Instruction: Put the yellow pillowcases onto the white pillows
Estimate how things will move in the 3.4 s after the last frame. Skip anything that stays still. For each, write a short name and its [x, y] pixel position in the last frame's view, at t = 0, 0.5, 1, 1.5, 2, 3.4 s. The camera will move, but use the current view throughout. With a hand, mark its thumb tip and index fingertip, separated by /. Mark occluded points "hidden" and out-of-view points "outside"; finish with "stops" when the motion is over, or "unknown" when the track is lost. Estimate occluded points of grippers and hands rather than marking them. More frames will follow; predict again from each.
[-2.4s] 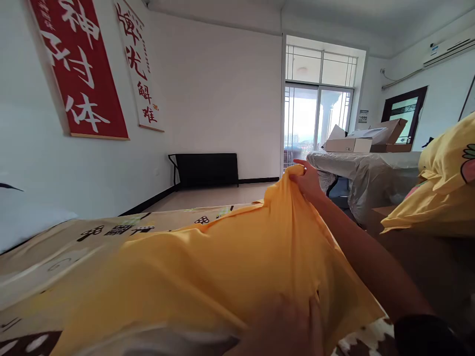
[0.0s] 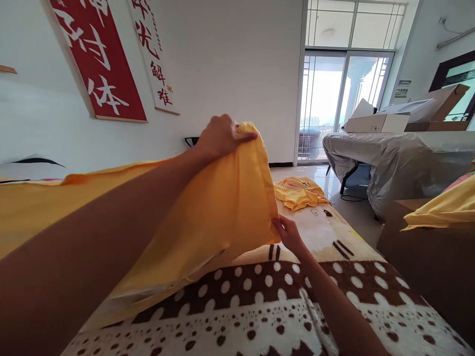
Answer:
yellow pillowcase: [160, 242] [147, 199] [177, 242] [197, 265] [180, 253] [178, 251]
white pillow: [145, 293] [119, 286] hidden hidden hidden hidden
left hand: [262, 138]/[232, 140] [240, 71]/[198, 57] [270, 142]/[247, 139] [307, 174]/[292, 157] [250, 171]/[240, 176] [216, 172]/[217, 159]
right hand: [271, 220]/[269, 229] [249, 251]/[250, 257] [280, 253]/[278, 245] [283, 206]/[282, 202] [286, 207]/[283, 203] [298, 199]/[296, 198]

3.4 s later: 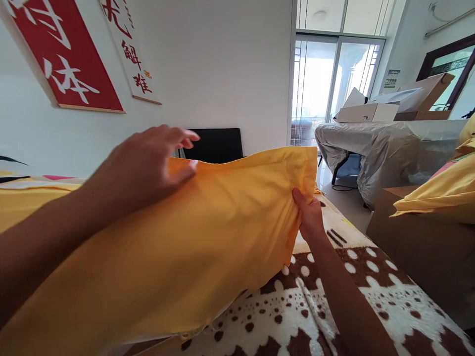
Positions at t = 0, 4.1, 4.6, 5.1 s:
yellow pillowcase: [163, 252] [103, 252] [122, 251] [125, 238]
white pillow: hidden [144, 332] [130, 324] [116, 303]
right hand: [294, 190]/[291, 189] [245, 276]/[247, 286] [256, 280]/[260, 287] [269, 274]/[265, 283]

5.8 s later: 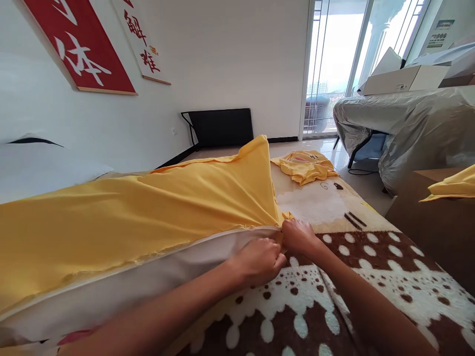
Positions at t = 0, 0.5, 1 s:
yellow pillowcase: [141, 218] [155, 212] [162, 210]
white pillow: [141, 282] [154, 272] hidden
left hand: [282, 259]/[280, 260] [276, 223]/[288, 220] unknown
right hand: [287, 236]/[284, 234] [293, 236]/[290, 236] [287, 229]/[285, 224]

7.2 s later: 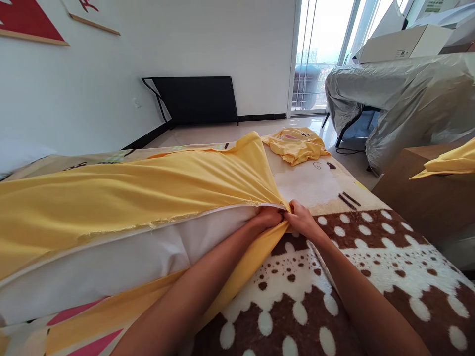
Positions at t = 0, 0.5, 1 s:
yellow pillowcase: [141, 198] [103, 194] [143, 211]
white pillow: [134, 260] [94, 244] hidden
left hand: [290, 213]/[289, 211] [278, 211]/[278, 210] [141, 129]/[148, 139]
right hand: [286, 213]/[287, 213] [282, 220]/[285, 210] [267, 238]/[277, 239]

